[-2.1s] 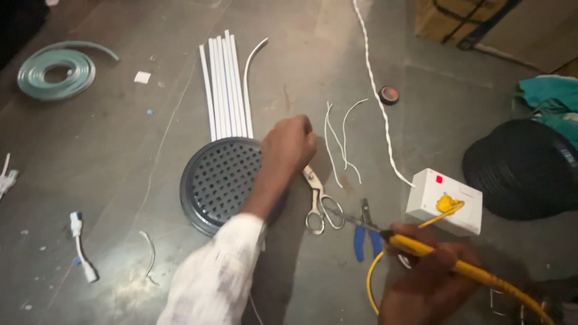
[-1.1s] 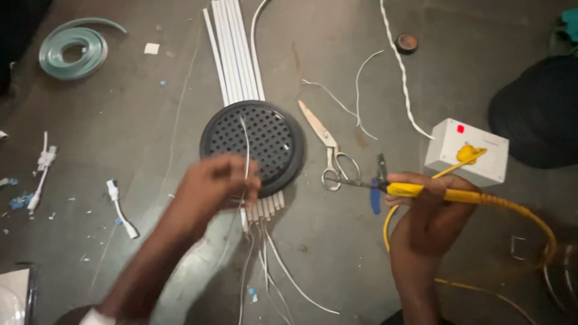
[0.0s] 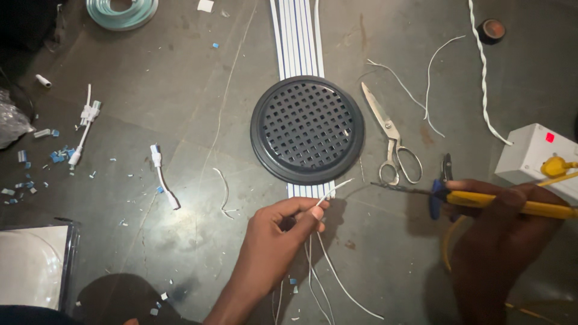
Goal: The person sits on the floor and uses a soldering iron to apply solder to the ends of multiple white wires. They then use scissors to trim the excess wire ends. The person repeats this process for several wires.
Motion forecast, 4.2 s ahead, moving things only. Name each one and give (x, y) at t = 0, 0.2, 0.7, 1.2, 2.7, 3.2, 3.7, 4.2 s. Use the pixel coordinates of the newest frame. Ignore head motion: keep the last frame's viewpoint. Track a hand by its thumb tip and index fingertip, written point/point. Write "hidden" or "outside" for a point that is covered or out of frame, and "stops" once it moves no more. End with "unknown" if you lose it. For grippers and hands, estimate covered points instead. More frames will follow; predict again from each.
yellow soldering iron: (479, 200) (477, 202) (485, 223) (436, 310) (348, 277) stops
metal scissors: (391, 133) (391, 133) (391, 133) (391, 133) (416, 136) (433, 137) (363, 206) (341, 219)
short white wire: (317, 206) (319, 208) (306, 191) (303, 187) (314, 185) (312, 184) (270, 186) (265, 187)
left hand: (320, 211)/(325, 207) (320, 215)/(326, 210) (308, 196)/(314, 195) (307, 189)/(313, 184) (314, 186)/(320, 187) (312, 185)/(320, 188) (289, 176)/(292, 175) (282, 174)/(290, 173)
right hand: (512, 192)/(512, 193) (513, 196)/(514, 193) (517, 220)/(516, 218) outside (414, 175)/(427, 165) (430, 185)/(423, 181) (400, 248)/(363, 247) (382, 278)/(344, 269)

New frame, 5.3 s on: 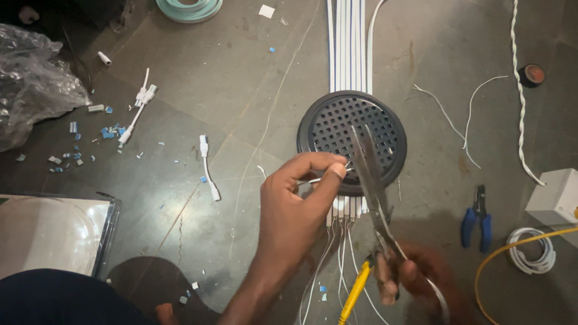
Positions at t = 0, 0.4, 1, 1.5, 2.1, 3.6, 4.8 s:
yellow soldering iron: (359, 284) (359, 284) (359, 284) (359, 284) (359, 284) (359, 284) (410, 276)
metal scissors: (381, 226) (381, 230) (382, 234) (379, 233) (380, 232) (446, 168) (441, 162)
short white wire: (316, 180) (315, 189) (317, 190) (317, 191) (317, 192) (313, 178) (342, 229)
left hand: (339, 167)/(342, 164) (342, 179)/(344, 174) (340, 186)/(342, 185) (339, 188)/(340, 186) (338, 189)/(336, 186) (332, 169)/(329, 172) (364, 242)/(346, 244)
right hand: (408, 265)/(387, 279) (418, 277)/(391, 281) (408, 271)/(400, 286) (404, 275)/(395, 281) (398, 270)/(398, 281) (442, 193)/(448, 192) (423, 318)/(430, 308)

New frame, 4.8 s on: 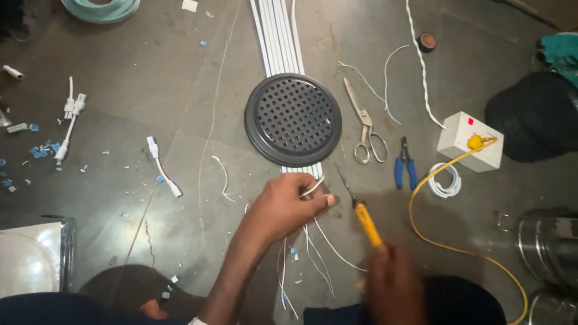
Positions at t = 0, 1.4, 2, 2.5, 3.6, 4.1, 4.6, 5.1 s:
yellow soldering iron: (368, 224) (492, 158) (446, 171) (437, 172) (429, 168) (429, 161) (428, 161) (426, 164)
short white wire: (308, 191) (263, 159) (273, 156) (285, 145) (283, 148) (295, 149) (305, 159) (306, 187)
left hand: (327, 197)/(313, 204) (280, 147)/(277, 163) (291, 144)/(285, 162) (284, 144)/(295, 156) (286, 151)/(289, 145) (296, 150)/(296, 156) (305, 158)/(305, 157) (305, 177)/(301, 181)
right hand: (381, 248)/(385, 240) (528, 142)/(546, 136) (462, 161)/(460, 167) (457, 152)/(442, 163) (445, 147)/(432, 160) (446, 144)/(433, 156) (447, 143)/(436, 153) (449, 145)/(438, 155)

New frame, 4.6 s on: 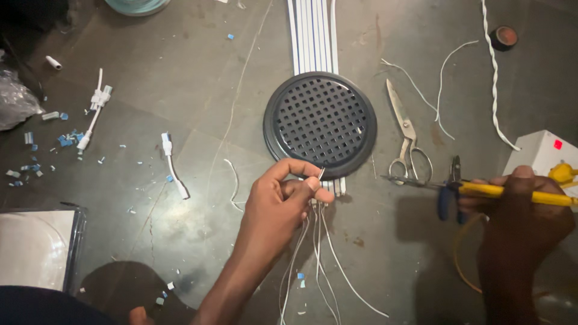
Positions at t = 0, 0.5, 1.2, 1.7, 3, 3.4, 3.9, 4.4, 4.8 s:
yellow soldering iron: (490, 190) (486, 195) (481, 192) (479, 192) (426, 202) (421, 202) (416, 204) (406, 205) (404, 205)
short white wire: (318, 181) (320, 210) (322, 224) (327, 256) (323, 212) stops
left hand: (317, 180)/(319, 177) (320, 199)/(317, 201) (322, 217)/(322, 224) (335, 222)/(343, 228) (323, 218)/(317, 223) stops
right hand: (522, 174)/(503, 184) (524, 177)/(506, 187) (522, 176)/(498, 186) (518, 178)/(494, 186) (448, 177)/(439, 193) (443, 176)/(433, 192) (433, 179)/(424, 197) (420, 180)/(418, 193) (415, 178)/(412, 194)

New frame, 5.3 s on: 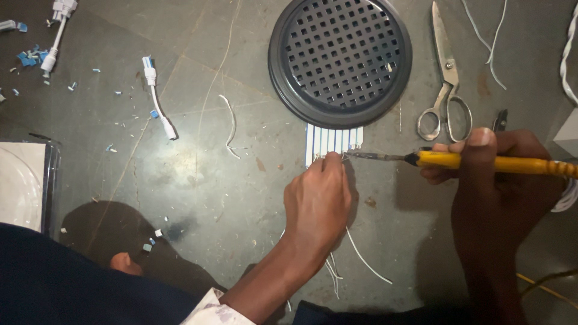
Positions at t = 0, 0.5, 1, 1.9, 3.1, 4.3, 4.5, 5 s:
yellow soldering iron: (454, 160) (457, 161) (454, 161) (462, 161) (495, 155) (536, 146) (533, 144) (524, 141)
short white wire: (343, 160) (344, 159) (344, 158) (343, 158) (333, 179) (333, 173) stops
right hand: (482, 128)/(469, 145) (489, 128)/(476, 152) (482, 130)/(472, 149) (496, 130)/(482, 146) (538, 128)/(519, 144) outside/(560, 138) (574, 116)/(551, 136) (567, 115)/(542, 136)

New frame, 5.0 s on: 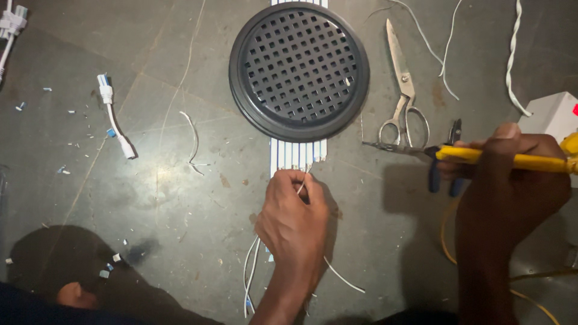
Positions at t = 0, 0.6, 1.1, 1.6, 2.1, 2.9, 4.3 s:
yellow soldering iron: (471, 156) (464, 161) (416, 178) (410, 181) (404, 180) (402, 179) (414, 174)
right hand: (506, 132)/(488, 150) (505, 137)/(485, 151) (439, 144)/(428, 165) (430, 149)/(424, 165) (424, 149)/(417, 166) (420, 147)/(414, 168) (438, 144)/(431, 163)

